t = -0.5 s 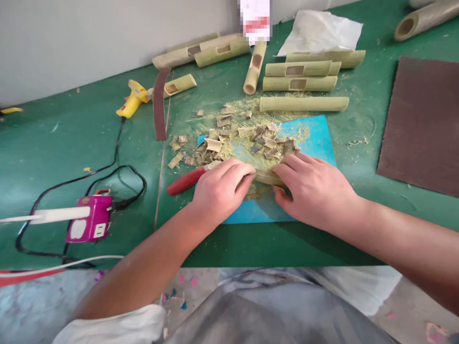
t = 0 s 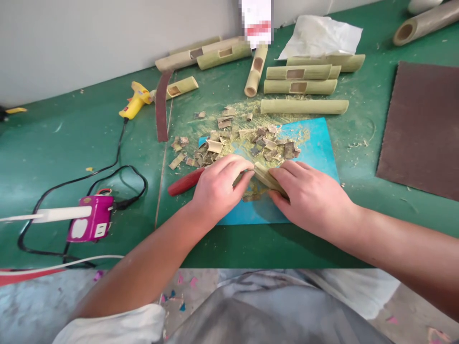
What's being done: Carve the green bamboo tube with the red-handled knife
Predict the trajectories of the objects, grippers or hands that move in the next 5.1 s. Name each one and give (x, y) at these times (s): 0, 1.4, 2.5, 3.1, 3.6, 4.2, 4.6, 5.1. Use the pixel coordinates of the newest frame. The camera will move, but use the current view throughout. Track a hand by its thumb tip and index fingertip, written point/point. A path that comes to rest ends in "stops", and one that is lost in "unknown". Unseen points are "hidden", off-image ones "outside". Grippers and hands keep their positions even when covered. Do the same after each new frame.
left hand: (252, 170)/(254, 172) (253, 170)/(252, 180) (249, 166)/(247, 177) (248, 168)/(248, 173) (251, 173)/(249, 181) (250, 174)/(248, 182) (249, 172)/(249, 180) (249, 168)/(253, 167)

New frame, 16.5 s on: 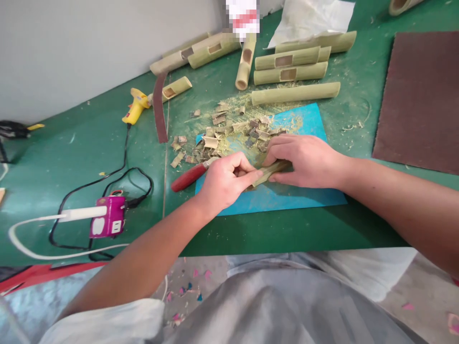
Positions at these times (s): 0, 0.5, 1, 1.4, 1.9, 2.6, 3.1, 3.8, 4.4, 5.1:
green bamboo tube: (274, 168) (274, 168) (274, 167) (276, 167) (277, 166) (285, 160) (282, 163) (284, 161) (286, 158) (279, 166)
left hand: (263, 173)/(251, 178) (261, 174)/(248, 179) (266, 173)/(253, 179) (266, 172)/(253, 177) (270, 171)/(257, 177) (281, 167)/(266, 170) (275, 167)/(262, 171) (279, 168)/(265, 170) (286, 163)/(271, 165) (265, 171)/(252, 177)
right hand: (273, 177)/(272, 170) (274, 176)/(272, 170) (276, 176)/(274, 168) (276, 175)/(257, 154) (276, 175)/(259, 156) (285, 171)/(284, 162) stops

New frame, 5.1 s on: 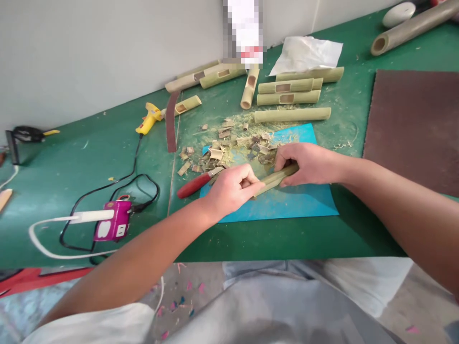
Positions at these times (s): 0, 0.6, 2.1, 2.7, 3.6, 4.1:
green bamboo tube: (278, 178) (282, 175) (273, 176) (272, 170) (269, 177) (269, 177)
left hand: (264, 182)/(252, 187) (278, 178)/(263, 182) (248, 174)/(248, 172) (243, 166)/(244, 165) (244, 167)/(248, 171) (248, 170)/(250, 176)
right hand: (284, 185)/(281, 174) (284, 184)/(282, 172) (280, 178)/(273, 173) (279, 174)/(277, 166) (271, 186)/(270, 178) (271, 186)/(271, 179)

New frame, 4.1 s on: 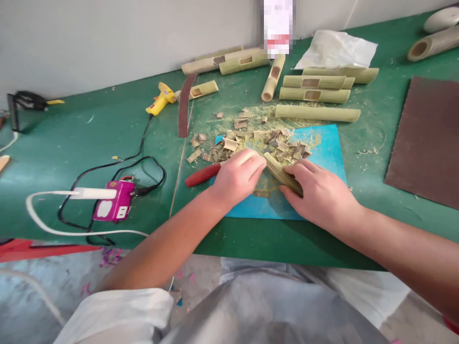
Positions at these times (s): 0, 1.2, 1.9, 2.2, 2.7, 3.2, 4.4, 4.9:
left hand: (265, 166)/(264, 173) (269, 168)/(271, 167) (264, 167)/(266, 166) (264, 164)/(267, 165) (262, 163)/(264, 165) (265, 165)/(264, 166) (276, 175)/(279, 173) (275, 175)/(276, 176)

